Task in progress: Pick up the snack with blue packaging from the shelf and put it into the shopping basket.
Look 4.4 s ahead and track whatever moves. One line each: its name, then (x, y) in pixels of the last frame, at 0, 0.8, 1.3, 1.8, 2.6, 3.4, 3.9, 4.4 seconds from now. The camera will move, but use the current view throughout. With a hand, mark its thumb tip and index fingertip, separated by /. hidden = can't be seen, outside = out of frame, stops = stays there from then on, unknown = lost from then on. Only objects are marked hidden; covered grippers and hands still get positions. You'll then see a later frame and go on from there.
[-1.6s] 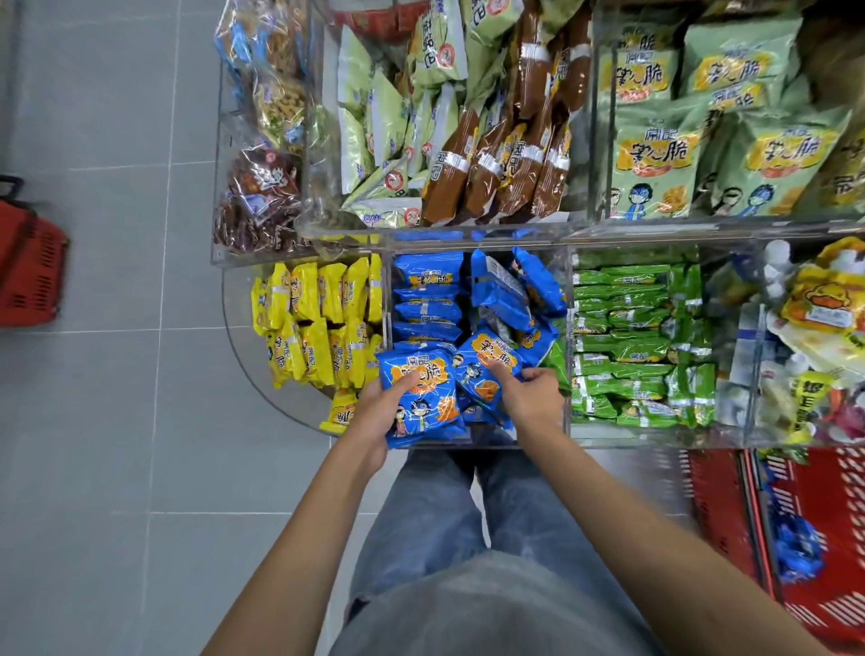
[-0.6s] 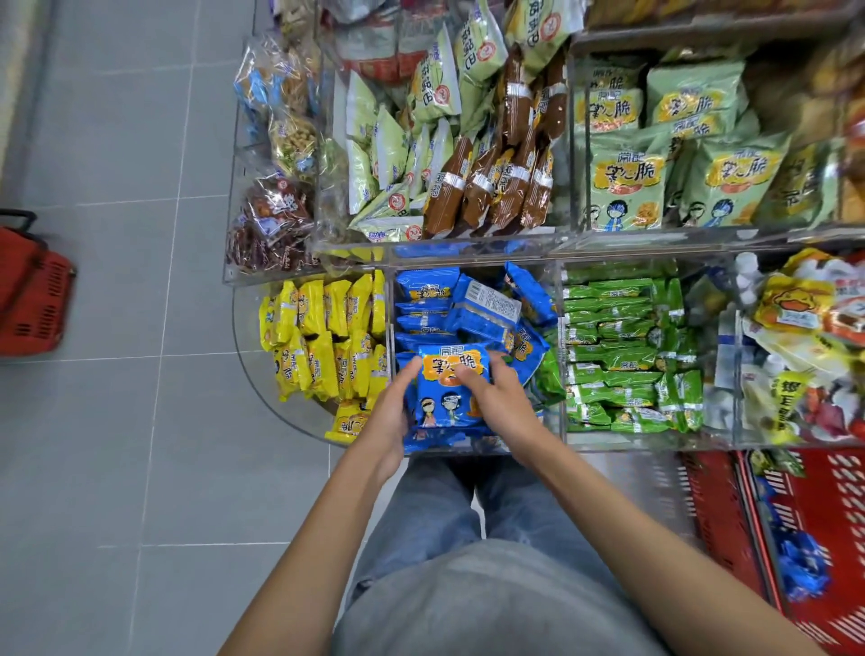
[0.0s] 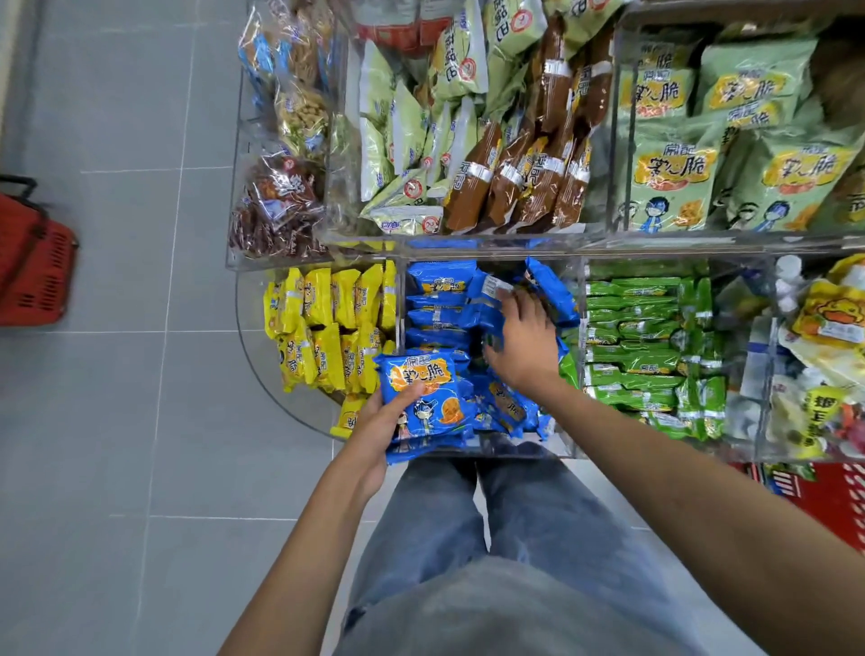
blue snack packet: (492, 300) (485, 396) (459, 409) (453, 396) (445, 458) outside outside outside
blue snack packet: (551, 291) (551, 291) (551, 291) (524, 289) (596, 478) outside outside outside
left hand: (423, 382)/(422, 377) (436, 384)/(439, 378) (455, 388)/(458, 375) (448, 373)/(449, 371) (441, 431)/(443, 421) outside outside outside
right hand: (489, 342)/(506, 292) (484, 370)/(485, 364) (503, 349)/(475, 362) (528, 308)/(542, 279) (599, 457)/(600, 449) outside outside outside

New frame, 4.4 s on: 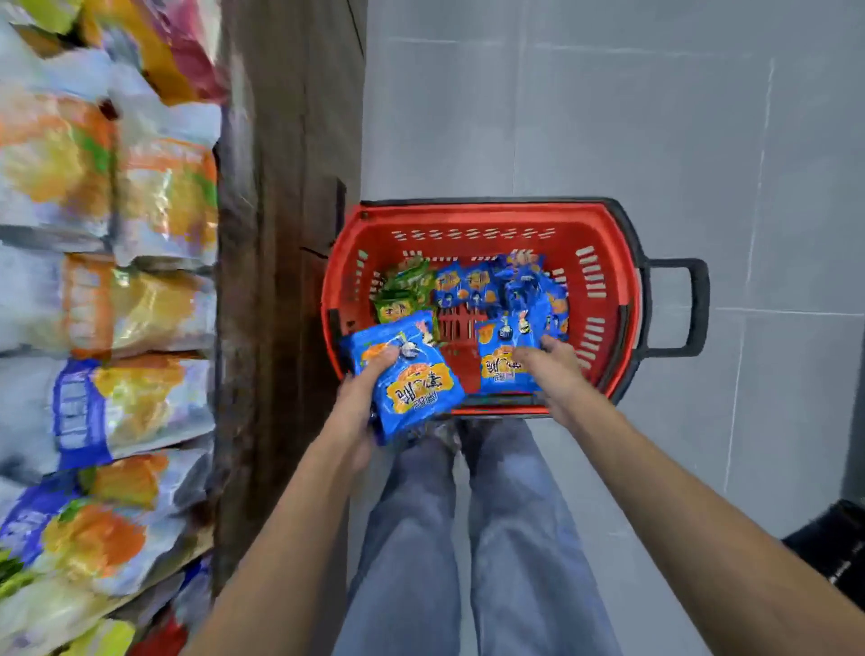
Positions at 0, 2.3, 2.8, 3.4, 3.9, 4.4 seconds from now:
blue snack packet: hidden (426, 360) (419, 337) (426, 335) (448, 335) (485, 328)
blue snack packet: hidden (422, 325) (454, 325) (476, 290) stops
blue snack packet: (407, 375) (471, 323) (457, 324) stops
blue snack packet: (511, 354) (497, 319) hidden hidden hidden hidden
left hand: (402, 353)/(411, 354) (432, 318)/(420, 318) (428, 323)/(422, 319) (423, 324)/(420, 316) (433, 327)/(431, 322) (455, 362)/(444, 372)
right hand: (506, 350)/(516, 336) (474, 328)/(471, 332) (452, 336)/(468, 332) (486, 319)/(486, 319) (453, 327)/(462, 330) (492, 330)/(506, 332)

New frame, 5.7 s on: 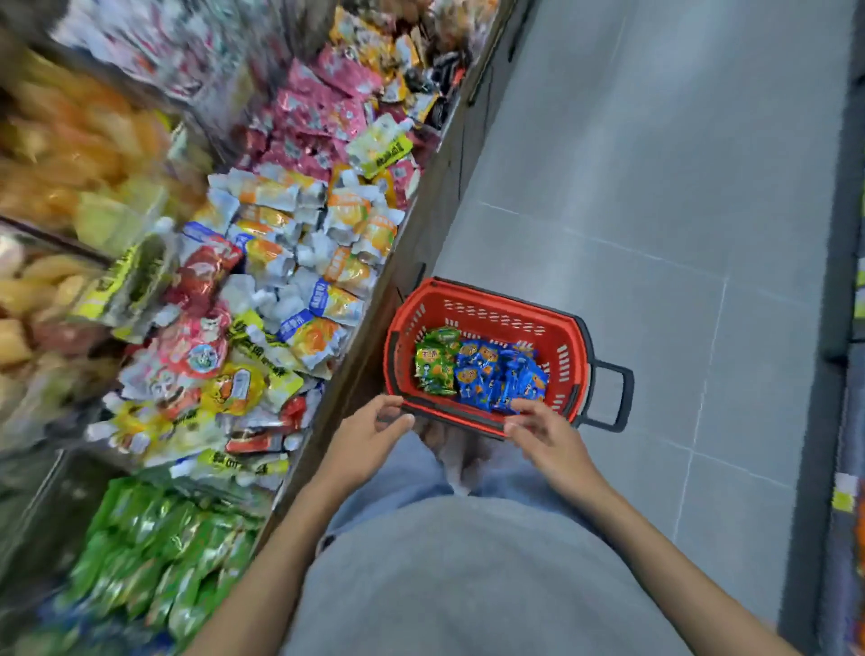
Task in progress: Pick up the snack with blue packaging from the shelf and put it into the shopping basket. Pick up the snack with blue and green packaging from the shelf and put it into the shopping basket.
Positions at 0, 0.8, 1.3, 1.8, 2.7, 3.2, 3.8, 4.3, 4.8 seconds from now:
left hand: (410, 419)/(407, 403) outside outside outside outside outside outside outside outside
right hand: (504, 428)/(504, 406) outside outside outside outside outside outside outside outside

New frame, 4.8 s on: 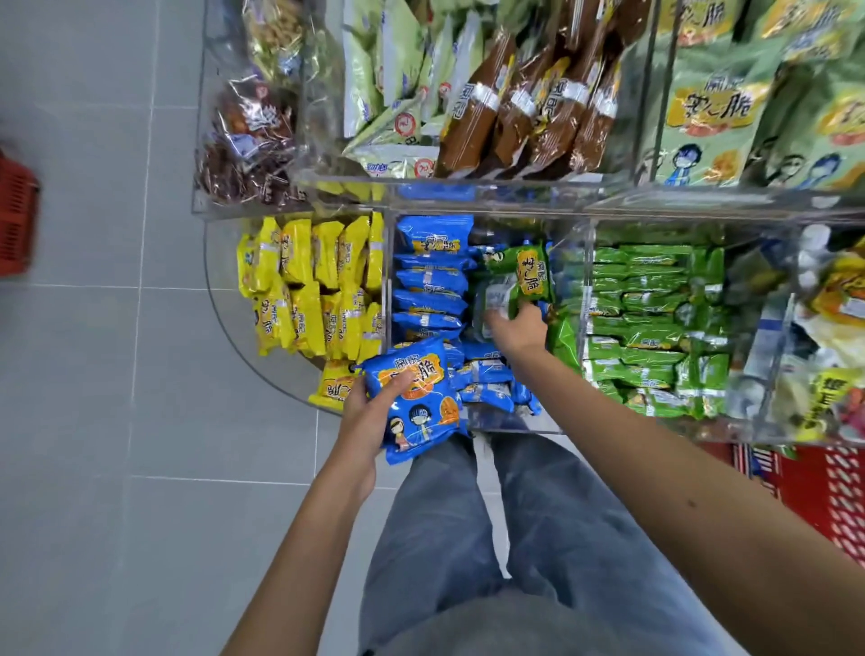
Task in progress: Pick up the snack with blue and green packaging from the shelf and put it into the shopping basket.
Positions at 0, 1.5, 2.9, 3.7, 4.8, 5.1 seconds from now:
blue snack packet: (416, 398) (411, 391) (389, 339) (463, 436) (441, 447) (436, 450)
green snack packet: (495, 306) (461, 394) (450, 381) (425, 346) hidden hidden
green snack packet: (565, 341) (557, 332) (483, 320) (479, 355) (446, 367) (434, 379)
green snack packet: (524, 272) (524, 272) (524, 272) (524, 272) (506, 272) (532, 289)
left hand: (410, 370)/(400, 366) (453, 377)/(439, 360) (439, 344)/(453, 340) (504, 350)/(487, 329) (465, 345)/(435, 337) (462, 384)/(431, 349)
right hand: (489, 308)/(510, 306) (541, 347)/(552, 335) (499, 399)/(493, 351) (486, 345)/(492, 323) (502, 280)/(531, 287) (524, 299)/(551, 308)

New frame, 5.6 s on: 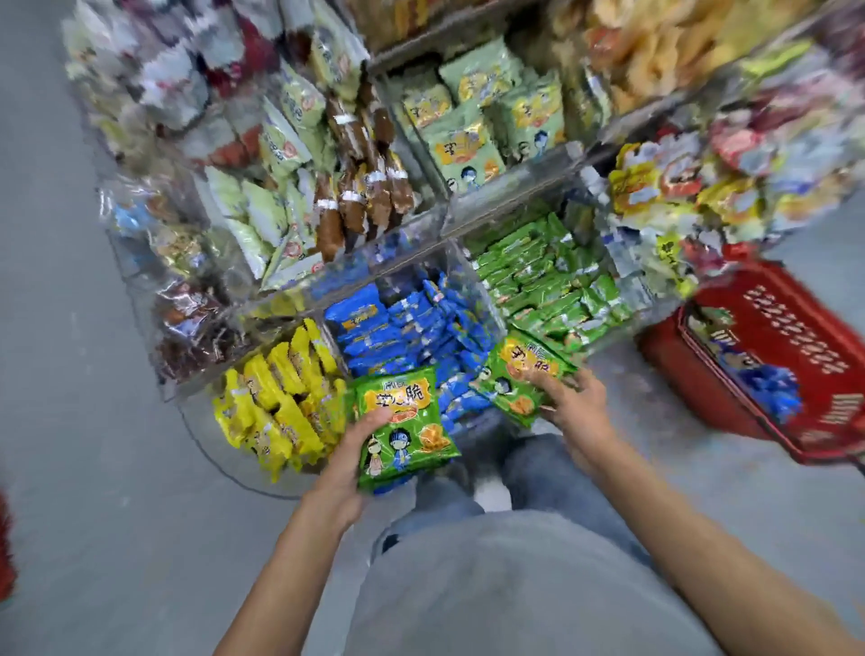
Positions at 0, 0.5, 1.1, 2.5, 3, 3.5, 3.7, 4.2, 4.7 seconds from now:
blue snack packet: hidden hidden (806, 422) (737, 334) hidden hidden hidden hidden (712, 336)
blue snack packet: (389, 486) (625, 468) outside (780, 314) (754, 308) (731, 303) (726, 308) (735, 305) (736, 299)
green snack packet: hidden hidden hidden hidden (742, 300) (711, 324) (709, 332) (716, 325) (727, 323)
green snack packet: (401, 425) (624, 424) (785, 383) (722, 326) (748, 326) (738, 321) (721, 318) (707, 315) (707, 315)
green snack packet: (523, 375) (752, 561) outside (720, 338) (737, 326) stops
left hand: (408, 417)/(406, 404) (660, 437)/(639, 411) (835, 369)/(822, 381) (746, 312)/(739, 317) (789, 305)/(730, 309) (721, 315)/(699, 307) (713, 325)/(698, 313) (726, 313)/(699, 309) (719, 302)/(704, 303)
right hand: (521, 374)/(535, 361) (760, 556)/(765, 554) outside (727, 324)/(720, 333) (764, 317)/(750, 317) (753, 311)/(736, 317) (727, 316)/(727, 320) (729, 315)/(722, 324) (737, 320)/(726, 322)

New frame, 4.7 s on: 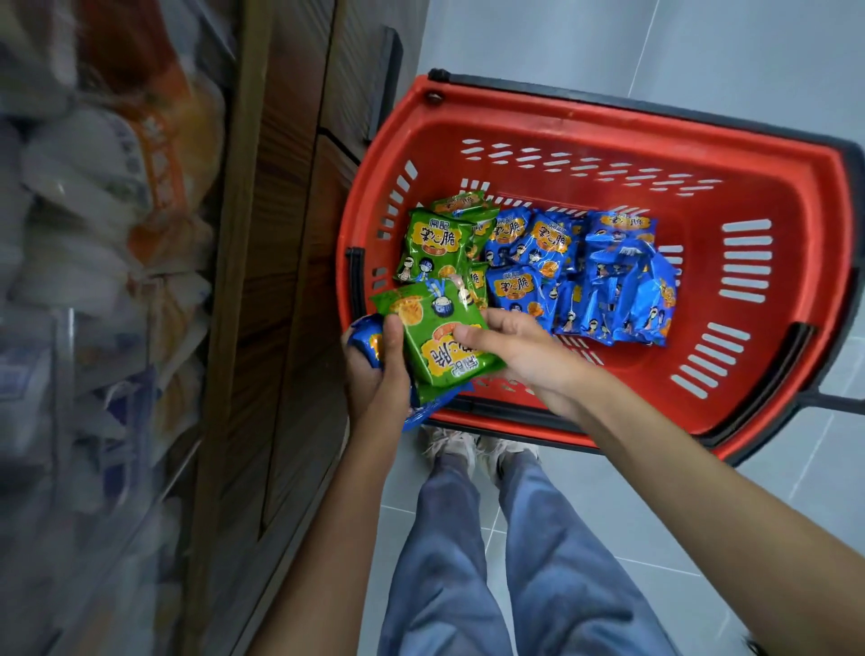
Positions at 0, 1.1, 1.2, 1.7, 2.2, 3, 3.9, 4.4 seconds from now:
blue snack packet: (430, 408) hidden hidden hidden (455, 330) (498, 317) (559, 263) (563, 268)
blue snack packet: (385, 358) (410, 366) (411, 363) (466, 337) (542, 292) (528, 297) stops
green snack packet: (441, 335) (458, 195) stops
left hand: (392, 313)/(382, 314) (405, 327)/(381, 322) (404, 326)/(382, 321) (466, 305)/(443, 290) (442, 308)/(426, 292) (491, 298)/(480, 302) (477, 368)/(458, 377) (455, 359)/(446, 375)
right hand: (446, 333)/(441, 329) (461, 227)/(485, 203) (469, 238)/(482, 223) (480, 335)/(473, 329) (551, 292)/(567, 291) (507, 316)/(501, 315) (568, 282)/(577, 284) (424, 256)/(455, 259)

